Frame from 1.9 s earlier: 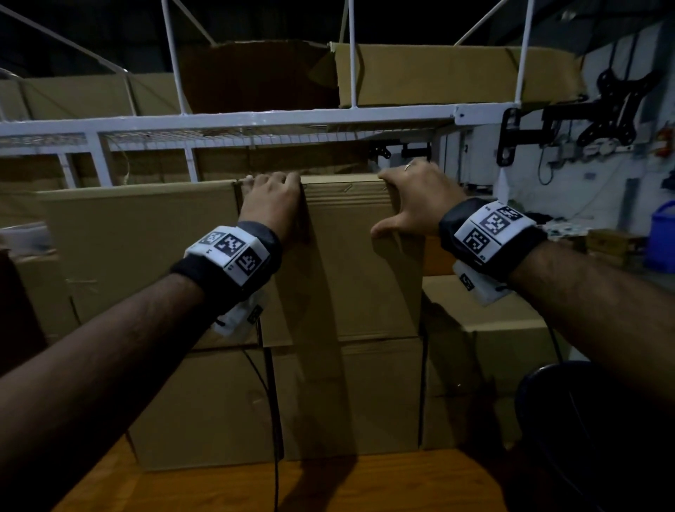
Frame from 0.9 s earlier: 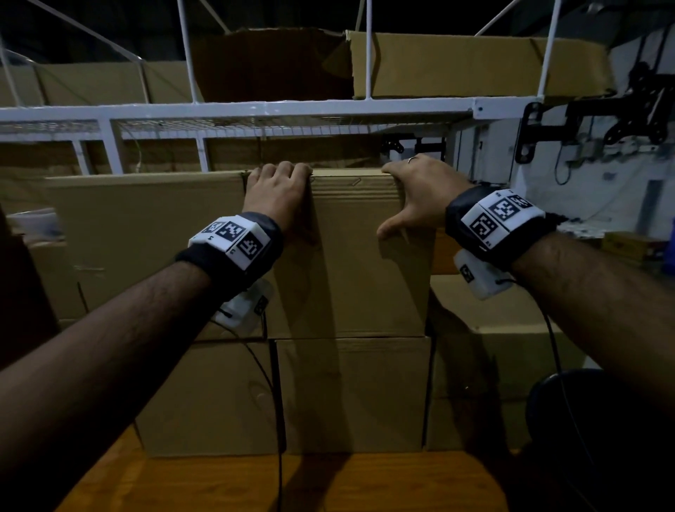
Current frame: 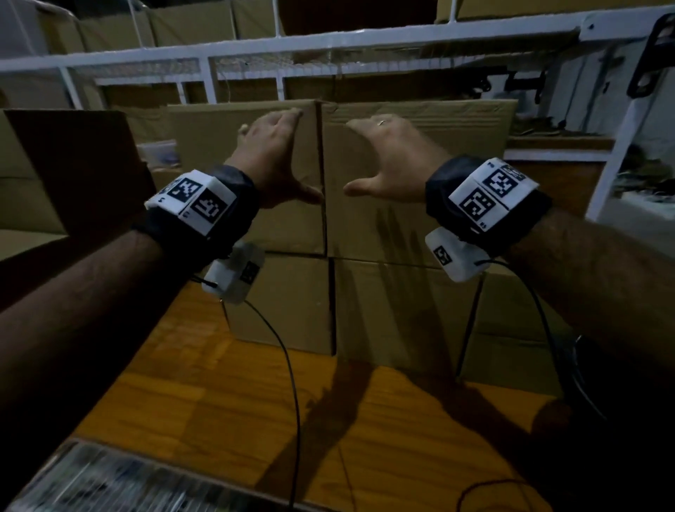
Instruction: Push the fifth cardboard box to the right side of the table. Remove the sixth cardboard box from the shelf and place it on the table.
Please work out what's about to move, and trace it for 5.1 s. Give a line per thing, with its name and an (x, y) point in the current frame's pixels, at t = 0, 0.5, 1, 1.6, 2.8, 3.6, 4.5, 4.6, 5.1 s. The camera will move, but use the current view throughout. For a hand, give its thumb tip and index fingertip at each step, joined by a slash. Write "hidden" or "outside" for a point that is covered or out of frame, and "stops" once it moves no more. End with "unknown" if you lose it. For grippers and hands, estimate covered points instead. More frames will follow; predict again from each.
plain cardboard box: (21, 259) (21, 259) (21, 259) (21, 259) outside outside outside outside (30, 346)
left hand: (324, 195)/(296, 106) (159, 296)/(129, 207) outside outside outside outside outside outside outside
right hand: (347, 188)/(354, 119) (188, 280)/(201, 210) outside outside outside outside outside outside outside

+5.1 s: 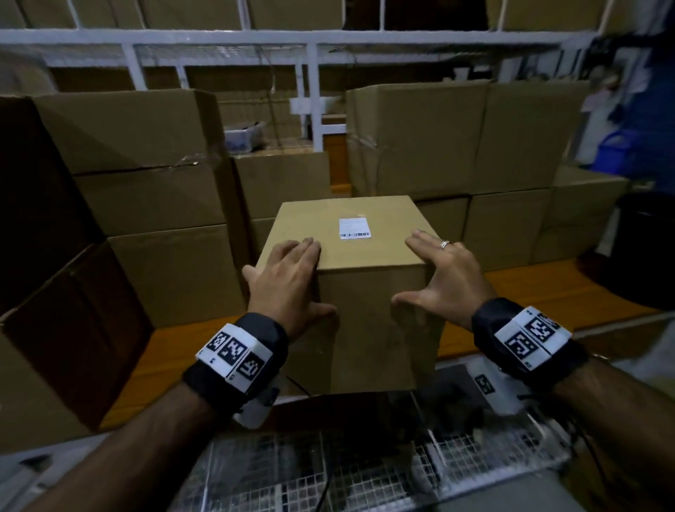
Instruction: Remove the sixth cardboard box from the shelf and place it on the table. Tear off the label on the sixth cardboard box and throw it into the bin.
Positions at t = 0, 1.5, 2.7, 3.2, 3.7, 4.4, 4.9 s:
plain cardboard box: (353, 290) (532, 273) (532, 267) stops
white barcode label: (354, 228) (354, 228) (354, 228) (354, 228) (505, 237) (511, 233) (525, 228)
left hand: (336, 302)/(316, 236) (575, 278)/(516, 239) (541, 235)/(486, 213) stops
right hand: (391, 302)/(406, 238) (605, 274)/(570, 231) (508, 219)/(502, 219) (502, 218)/(507, 222) (504, 215)/(503, 220) (515, 221)/(513, 213) (528, 216)/(523, 217)

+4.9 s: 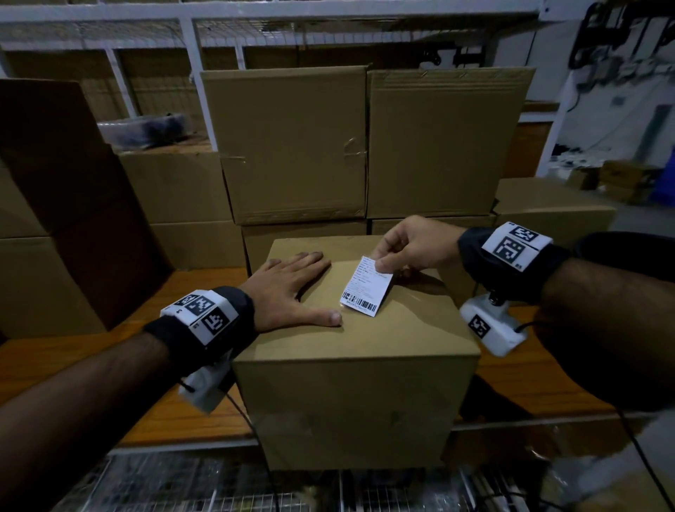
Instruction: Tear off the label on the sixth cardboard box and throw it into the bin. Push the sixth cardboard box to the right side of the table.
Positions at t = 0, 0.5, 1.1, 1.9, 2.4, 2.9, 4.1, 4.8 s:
white barcode label: (367, 286) (365, 282) (399, 279) outside outside hidden hidden hidden
left hand: (340, 317)/(332, 258) (328, 311)/(326, 274) (381, 301)/(383, 264) (653, 280)/(660, 275) (665, 279)/(669, 279) (658, 291)/(660, 283) (334, 320)/(307, 275) (295, 291)/(291, 257)
right hand: (375, 268)/(375, 267) (368, 257)/(366, 262) (398, 252)/(396, 258) outside outside outside (346, 304)/(337, 274) (332, 302)/(315, 271)

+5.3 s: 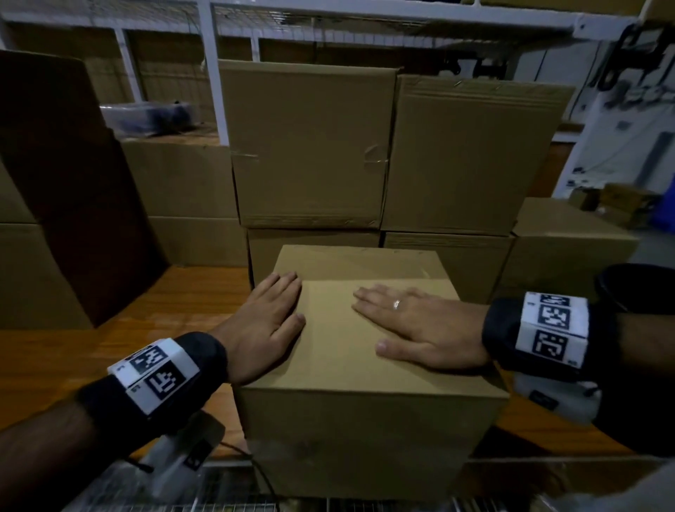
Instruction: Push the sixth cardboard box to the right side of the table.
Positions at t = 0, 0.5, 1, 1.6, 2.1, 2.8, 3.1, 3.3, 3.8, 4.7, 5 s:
left hand: (308, 306)/(303, 267) (308, 309)/(307, 273) (311, 308)/(305, 275) (346, 423)/(331, 304) (359, 425)/(334, 310) (349, 429)/(325, 317) (344, 427)/(317, 317) (343, 427)/(317, 316) (335, 417)/(292, 323) (350, 412)/(308, 319) (347, 415)/(321, 323)
right hand: (376, 337)/(355, 294) (351, 329)/(332, 295) (367, 343)/(345, 303) (426, 438)/(405, 323) (408, 430)/(408, 319) (422, 425)/(429, 327) (424, 424)/(426, 328) (419, 424)/(424, 327) (416, 414)/(444, 320) (419, 419)/(436, 325) (442, 423)/(452, 330)

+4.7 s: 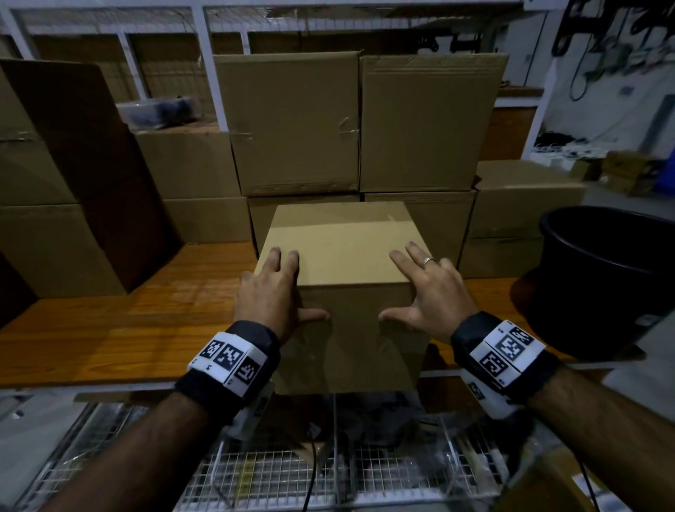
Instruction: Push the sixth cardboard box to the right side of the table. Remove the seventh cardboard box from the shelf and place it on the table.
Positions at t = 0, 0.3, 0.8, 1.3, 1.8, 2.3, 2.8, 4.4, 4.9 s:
plain cardboard box: (346, 293) (351, 294) (353, 293) (353, 289) (351, 286) (354, 288) (379, 285) outside outside
left hand: (328, 312)/(295, 250) (326, 314)/(305, 252) (332, 317)/(320, 247) (331, 308)/(310, 247) (335, 309)/(307, 244) (334, 308)/(313, 247) (360, 303)/(341, 237) unknown
right hand: (379, 315)/(393, 250) (397, 317)/(405, 252) (387, 314)/(389, 248) (389, 311)/(406, 248) (390, 307)/(404, 244) (389, 314)/(405, 254) (420, 315)/(441, 252) outside outside

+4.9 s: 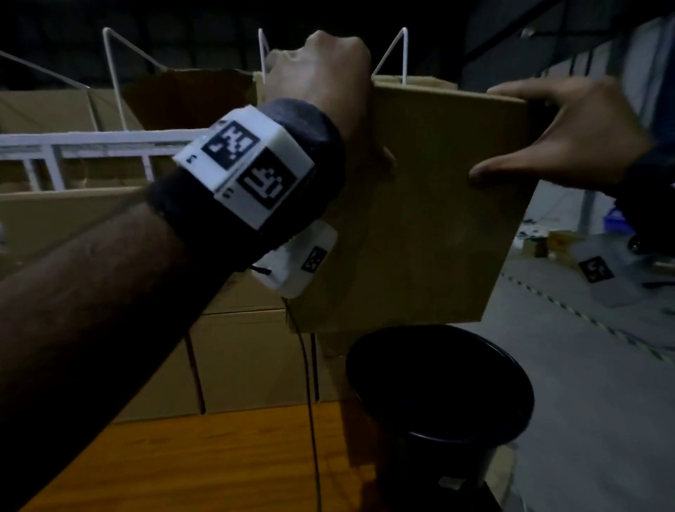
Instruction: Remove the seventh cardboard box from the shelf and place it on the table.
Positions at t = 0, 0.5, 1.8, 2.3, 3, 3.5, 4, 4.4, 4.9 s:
plain cardboard box: (406, 206) (444, 211) (367, 234) (363, 240) (360, 240) (360, 238) (361, 238) (366, 234) (366, 234)
left hand: (356, 110)/(347, 79) (400, 147)/(387, 107) (342, 203)/(334, 162) (325, 198)/(329, 180) (328, 196)/(326, 179) (288, 218)/(282, 182) (289, 226)/(282, 180) (239, 265)/(211, 201) outside
right hand: (477, 174)/(488, 93) (530, 187)/(540, 115) (401, 203)/(413, 162) (391, 210)/(401, 175) (386, 212)/(391, 175) (366, 225)/(366, 175) (360, 224)/(357, 175) (262, 258)/(263, 202) outside

